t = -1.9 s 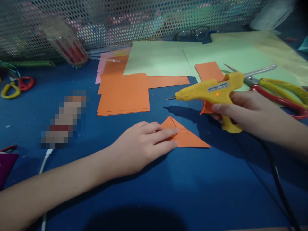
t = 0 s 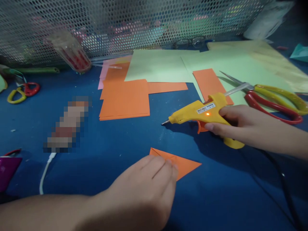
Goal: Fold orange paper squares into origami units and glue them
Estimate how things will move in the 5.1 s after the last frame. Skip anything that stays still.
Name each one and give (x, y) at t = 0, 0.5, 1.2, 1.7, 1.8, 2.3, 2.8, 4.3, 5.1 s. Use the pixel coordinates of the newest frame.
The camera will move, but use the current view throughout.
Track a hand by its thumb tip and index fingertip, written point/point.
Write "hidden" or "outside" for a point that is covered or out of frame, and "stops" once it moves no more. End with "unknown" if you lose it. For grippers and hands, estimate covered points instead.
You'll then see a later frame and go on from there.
yellow hot glue gun: (204, 112) (202, 115) stops
folded orange origami unit: (169, 165) (169, 164) (172, 165) (172, 170) (172, 172) (172, 161) (171, 153) (171, 162) (173, 164)
left hand: (172, 178)/(178, 172) (171, 187)/(173, 177) (169, 175)/(164, 185) (169, 177)/(163, 169) (166, 176)/(165, 173) (182, 161)/(161, 179) (176, 160)/(163, 159) (172, 159)/(167, 169) (165, 165)/(162, 169)
right hand: (204, 125)/(224, 129) (201, 130)/(220, 134) (198, 130)/(221, 137) (198, 130)/(219, 136) (198, 130)/(218, 136) (199, 130)/(219, 136) (199, 131)/(219, 135) (200, 130)/(219, 136) (199, 130)/(216, 135)

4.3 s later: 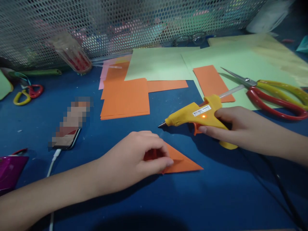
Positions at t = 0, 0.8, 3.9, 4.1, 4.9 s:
yellow hot glue gun: (200, 114) (200, 113) hidden (35, 119) (36, 122)
folded orange origami unit: (169, 159) (172, 160) (199, 75) (195, 60) (177, 74)
left hand: (170, 157)/(166, 166) (163, 162)/(162, 166) unknown
right hand: (198, 127)/(218, 133) (197, 127)/(216, 133) (214, 70)/(211, 70) (213, 53)/(208, 54) (175, 85)/(168, 89)

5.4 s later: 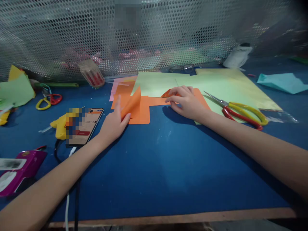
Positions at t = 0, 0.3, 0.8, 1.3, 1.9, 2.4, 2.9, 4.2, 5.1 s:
folded orange origami unit: (170, 93) (170, 93) (178, 93) stops
orange paper square: (131, 106) (131, 107) (163, 134) (170, 153) (175, 149) (172, 144) stops
left hand: (127, 115)/(121, 96) (118, 119)/(116, 91) (145, 146)/(165, 128) (156, 171)/(173, 160) (164, 152)/(174, 138) (183, 179)/(181, 149) (179, 176)/(179, 146) (177, 179)/(180, 146) (176, 177)/(181, 146)
right hand: (171, 101)/(166, 104) (171, 100)/(166, 102) (176, 127)/(160, 121) (197, 165)/(186, 166) (198, 154)/(202, 162) (180, 142)/(199, 145) (178, 137)/(196, 143) (183, 135)/(181, 139) (187, 136)/(184, 144)

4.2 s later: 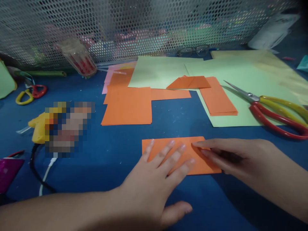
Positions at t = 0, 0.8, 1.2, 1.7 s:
right hand: (202, 149)/(196, 150) (207, 150)/(200, 159) (207, 151)/(203, 161) unknown

